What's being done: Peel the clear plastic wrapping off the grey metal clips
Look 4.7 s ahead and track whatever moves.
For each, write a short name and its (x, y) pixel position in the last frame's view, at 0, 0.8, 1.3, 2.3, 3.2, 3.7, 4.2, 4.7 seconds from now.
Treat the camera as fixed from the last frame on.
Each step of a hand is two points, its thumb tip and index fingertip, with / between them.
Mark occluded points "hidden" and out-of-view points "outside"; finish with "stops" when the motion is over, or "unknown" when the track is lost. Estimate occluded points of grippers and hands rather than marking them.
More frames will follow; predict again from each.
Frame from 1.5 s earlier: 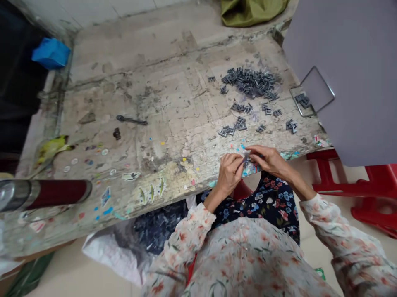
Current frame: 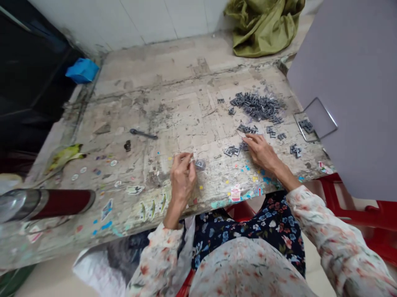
grey clip with clear wrapping: (266, 151) (266, 151) (266, 161) (265, 190) (264, 198) (262, 199) (262, 200) (252, 180)
left hand: (193, 162)/(196, 155) (253, 178)/(255, 183) (253, 177)/(254, 180) (268, 188)/(268, 192) (266, 195)/(263, 203) (266, 197)/(266, 199) (265, 201)/(268, 205) (249, 180)/(253, 179)
right hand: (250, 148)/(242, 143) (253, 175)/(252, 175) (263, 153)/(264, 153) (276, 202)/(269, 195) (270, 207)/(266, 192) (269, 206)/(261, 193) (267, 206)/(261, 198) (260, 180)/(255, 176)

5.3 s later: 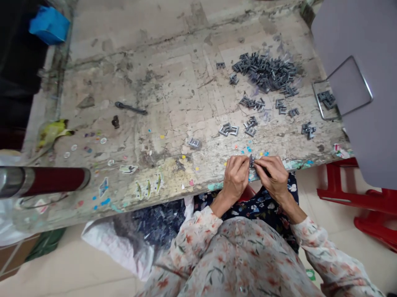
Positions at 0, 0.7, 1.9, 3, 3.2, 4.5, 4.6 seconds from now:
grey clip with clear wrapping: (251, 163) (234, 158) (180, 152) stops
grey clip with clear wrapping: hidden hidden hidden (263, 142) (260, 155) (256, 173) (257, 173)
left hand: (248, 167)/(255, 160) (230, 159)/(233, 153) (212, 147)/(214, 143) (242, 154)/(244, 154) (245, 155)/(246, 156) (257, 169)/(261, 172) (258, 170)/(261, 173)
right hand: (257, 166)/(253, 162) (272, 164)/(267, 159) (267, 118)/(264, 118) (267, 144)/(265, 143) (263, 150)/(264, 154) (266, 186)/(257, 177) (267, 185)/(258, 177)

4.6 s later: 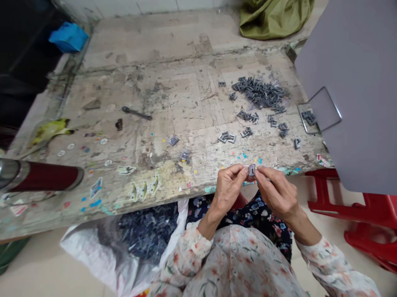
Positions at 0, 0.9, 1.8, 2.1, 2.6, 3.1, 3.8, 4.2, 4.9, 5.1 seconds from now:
grey clip with clear wrapping: (252, 171) (251, 180) (243, 166) (243, 167) (235, 161) (193, 140) stops
grey clip with clear wrapping: hidden hidden hidden hidden hidden hidden hidden hidden (267, 145) (262, 154)
left hand: (253, 168)/(255, 173) (250, 177)/(250, 186) (241, 167)/(244, 165) (240, 168)/(246, 166) (231, 162)/(237, 159) (198, 153)/(203, 143) (251, 160)/(254, 160) (236, 160)/(238, 159) (241, 163)/(242, 167) (240, 163)/(242, 166)
right hand: (261, 184)/(253, 174) (256, 188)/(249, 171) (250, 170)/(245, 165) (248, 169)/(244, 166) (255, 160)/(252, 159) (254, 111)/(245, 112) (247, 156)/(243, 152) (242, 141)/(241, 138) (269, 137)/(267, 135) (272, 150)/(267, 145)

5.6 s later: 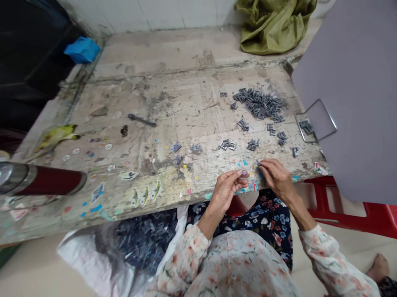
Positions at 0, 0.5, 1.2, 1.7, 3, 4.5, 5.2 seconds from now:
grey clip with clear wrapping: (260, 168) (248, 175) (251, 177) (250, 176) (247, 174) hidden (195, 164)
left hand: (245, 171)/(246, 173) (246, 176)/(252, 174) (247, 182)/(254, 172) (245, 183)/(251, 173) (245, 178)/(249, 177) (207, 174)/(208, 160) (250, 171)/(254, 176)
right hand: (263, 169)/(258, 165) (251, 186)/(248, 178) (251, 183)/(250, 173) (253, 181)/(250, 176) (253, 178)/(247, 177) (280, 117)/(273, 116) (249, 178)/(239, 168)

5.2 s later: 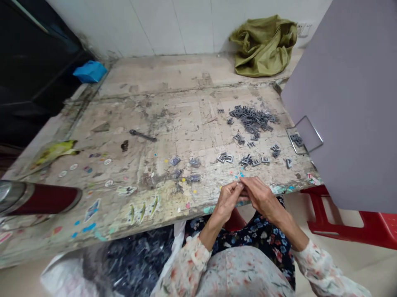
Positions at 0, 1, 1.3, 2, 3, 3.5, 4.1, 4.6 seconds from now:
grey clip with clear wrapping: (256, 163) (261, 179) (258, 178) (247, 194) (252, 195) (248, 195) (243, 186) (240, 186)
left hand: (247, 184)/(251, 188) (246, 186)/(247, 189) (245, 187)/(246, 191) (248, 191)/(250, 195) (250, 193)/(254, 195) (247, 194)/(252, 197) (242, 186)/(246, 185) (238, 191)/(244, 184)
right hand: (247, 191)/(237, 181) (266, 180)/(263, 181) (261, 180)/(257, 178) (253, 205)/(248, 195) (254, 202)/(252, 187) (251, 201)/(248, 192) (251, 192)/(243, 185) (245, 190)/(240, 188)

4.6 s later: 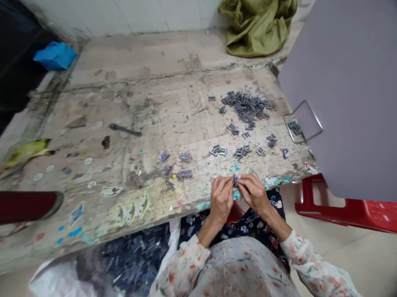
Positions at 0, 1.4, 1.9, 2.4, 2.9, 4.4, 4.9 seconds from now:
grey clip with clear wrapping: (235, 180) (185, 174) stops
left hand: (232, 186)/(238, 179) (225, 178)/(223, 163) (224, 177)/(222, 164) (225, 177)/(224, 164) (227, 174)/(230, 165) (231, 176)/(231, 173) (236, 176)/(234, 172)
right hand: (240, 185)/(235, 182) (263, 104)/(265, 95) (244, 92)/(248, 89) (260, 114)/(260, 119) (274, 144)/(266, 139) unknown

